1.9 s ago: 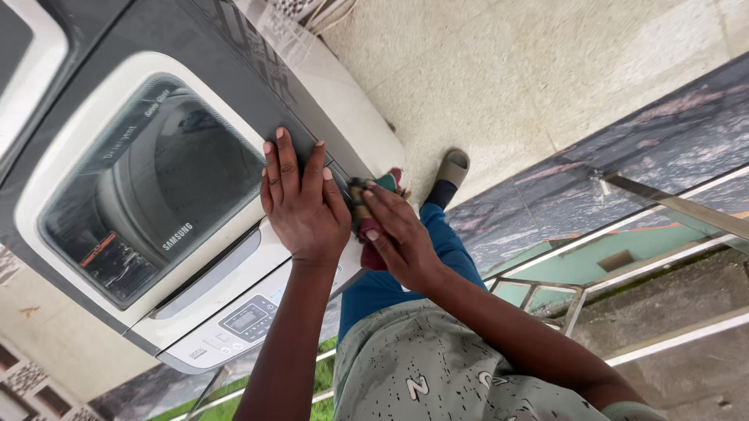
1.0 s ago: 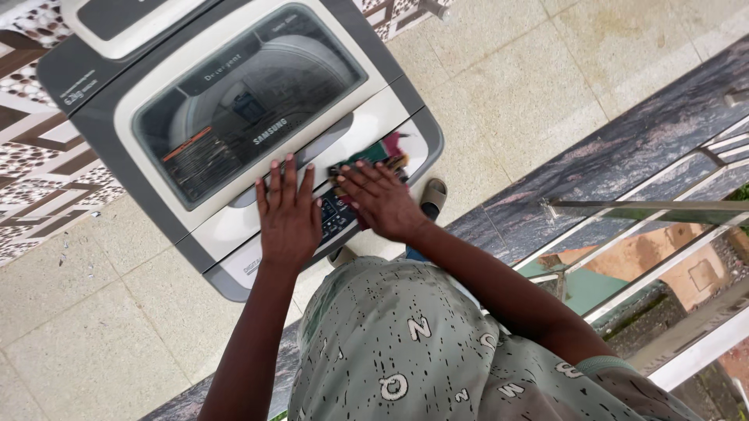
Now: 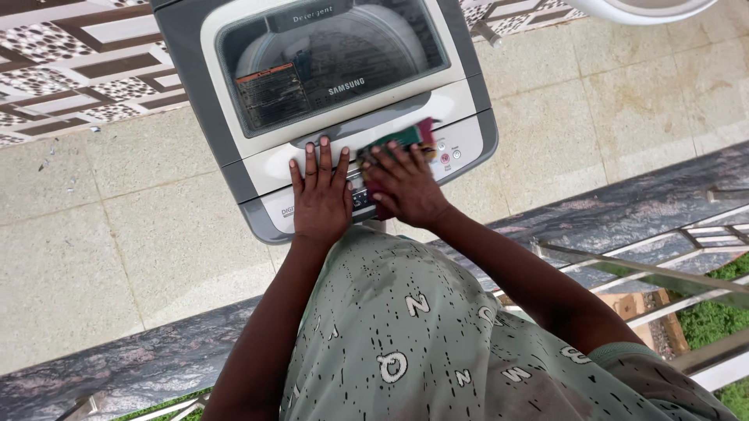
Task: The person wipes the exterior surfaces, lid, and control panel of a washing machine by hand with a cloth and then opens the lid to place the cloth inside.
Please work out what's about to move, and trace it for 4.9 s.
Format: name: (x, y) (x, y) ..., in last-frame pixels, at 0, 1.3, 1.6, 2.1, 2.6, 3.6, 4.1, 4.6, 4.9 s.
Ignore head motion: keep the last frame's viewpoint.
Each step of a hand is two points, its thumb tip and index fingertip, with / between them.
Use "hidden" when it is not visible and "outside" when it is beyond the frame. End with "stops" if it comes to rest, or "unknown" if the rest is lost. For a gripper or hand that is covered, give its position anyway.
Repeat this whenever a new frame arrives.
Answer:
multicolored maroon and green cloth: (400, 150) (322, 175) (306, 189) (285, 201) (338, 219) (366, 215) (350, 216) (278, 245) (314, 225)
left hand: (346, 184)/(343, 148) (280, 215)/(235, 212) (255, 225)/(233, 211) (239, 239)/(232, 206) (295, 247)/(303, 211) (313, 238)/(321, 215) (306, 242)/(335, 209) (297, 230)/(335, 209) (308, 218)/(343, 209)
right hand: (375, 190)/(368, 158) (320, 230)/(291, 202) (323, 242)/(294, 229) (281, 255)/(255, 243) (322, 236)/(324, 209) (372, 219)/(381, 200) (353, 221)/(370, 204) (287, 250)/(306, 240) (312, 226)/(343, 227)

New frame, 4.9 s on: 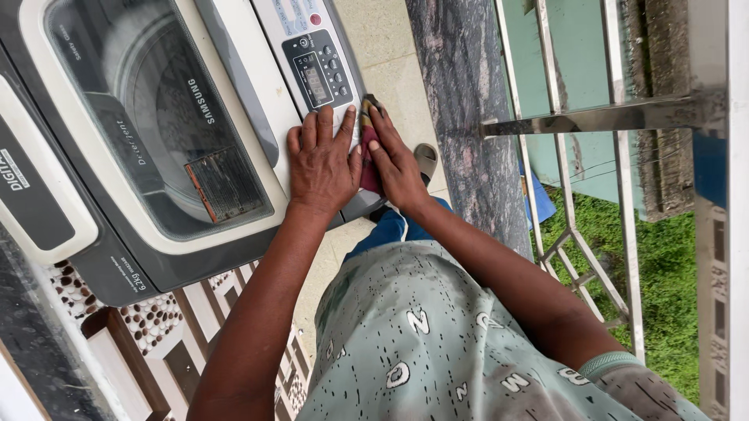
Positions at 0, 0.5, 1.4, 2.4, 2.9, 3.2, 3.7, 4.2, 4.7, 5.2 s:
multicolored maroon and green cloth: (370, 143) (357, 112) (352, 97) (352, 87) (352, 97) (355, 113) (355, 108) (357, 132) (361, 127) (370, 146)
left hand: (361, 148)/(350, 106) (350, 133)/(339, 97) (331, 114)/(316, 73) (328, 101)/(314, 65) (331, 104)/(317, 70) (332, 101)/(322, 72) (332, 104)/(323, 77) (334, 101)/(316, 73) (332, 101)/(314, 89) (336, 102)/(319, 88)
right hand: (371, 145)/(373, 108) (368, 127)/(357, 88) (357, 111)/(345, 76) (358, 95)/(357, 54) (359, 103)/(362, 64) (362, 116)/(356, 76) (361, 105)/(357, 64) (365, 137)/(354, 106) (366, 128)/(363, 86) (369, 147)/(378, 106)

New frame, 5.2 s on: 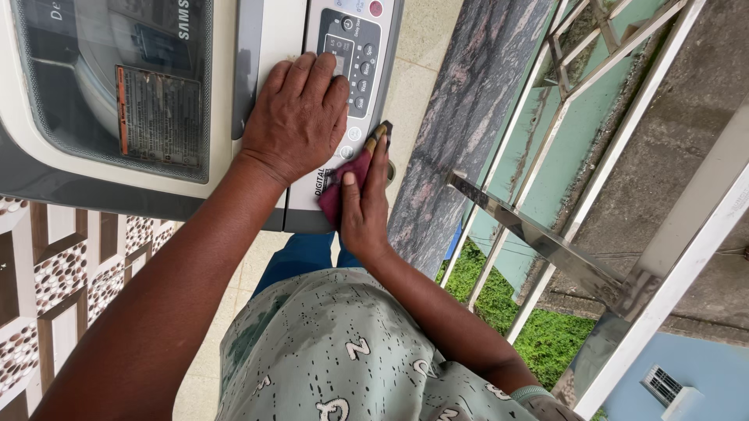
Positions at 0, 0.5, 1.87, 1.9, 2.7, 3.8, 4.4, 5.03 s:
multicolored maroon and green cloth: (353, 173) (347, 195) (343, 195) (345, 194) (348, 184) (357, 175) (363, 193) (359, 199)
left hand: (346, 108)/(336, 82) (347, 109)/(337, 82) (343, 126)/(341, 80) (344, 126)/(341, 81) (342, 135)/(343, 92) (322, 155)/(326, 122) (327, 164)/(335, 127) (321, 171)/(329, 122)
right hand: (352, 174)/(385, 138) (341, 202)/(369, 161) (343, 204)/(362, 164) (340, 209)/(354, 168) (352, 197)/(349, 165) (359, 179)/(383, 142) (370, 191)/(370, 166) (366, 201)/(369, 175)

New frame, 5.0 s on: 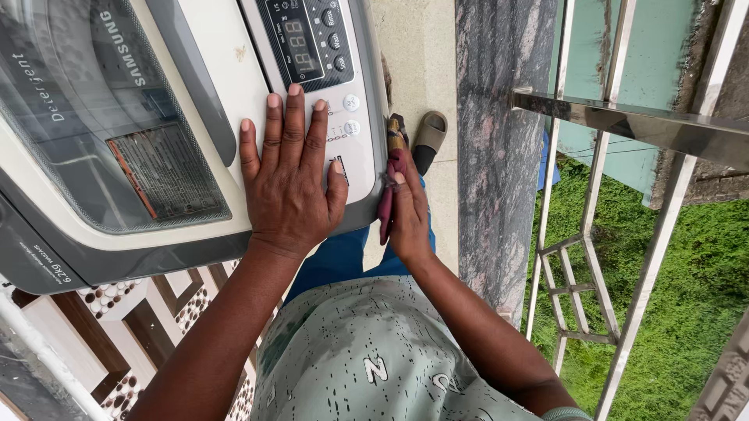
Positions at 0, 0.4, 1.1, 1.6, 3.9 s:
multicolored maroon and green cloth: (393, 173) (393, 122) (384, 102) (352, 51) outside
left hand: (332, 162)/(318, 103) (339, 164)/(319, 105) (360, 167)/(319, 104) (361, 169)/(333, 127) unknown
right hand: (400, 173)/(396, 141) (401, 114)/(393, 87) (391, 99)/(389, 57) (354, 67)/(364, 12) outside

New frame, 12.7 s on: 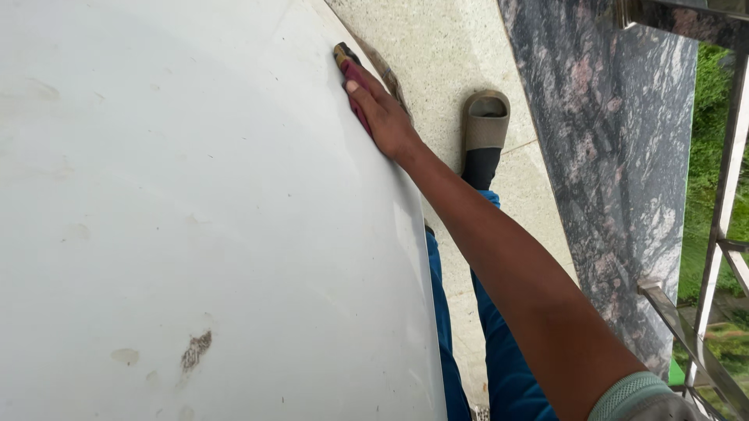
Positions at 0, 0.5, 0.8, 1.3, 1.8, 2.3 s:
multicolored maroon and green cloth: (355, 88) (419, 290) outside outside outside outside
right hand: (356, 88)/(357, 77) (423, 301)/(416, 261) outside outside outside outside

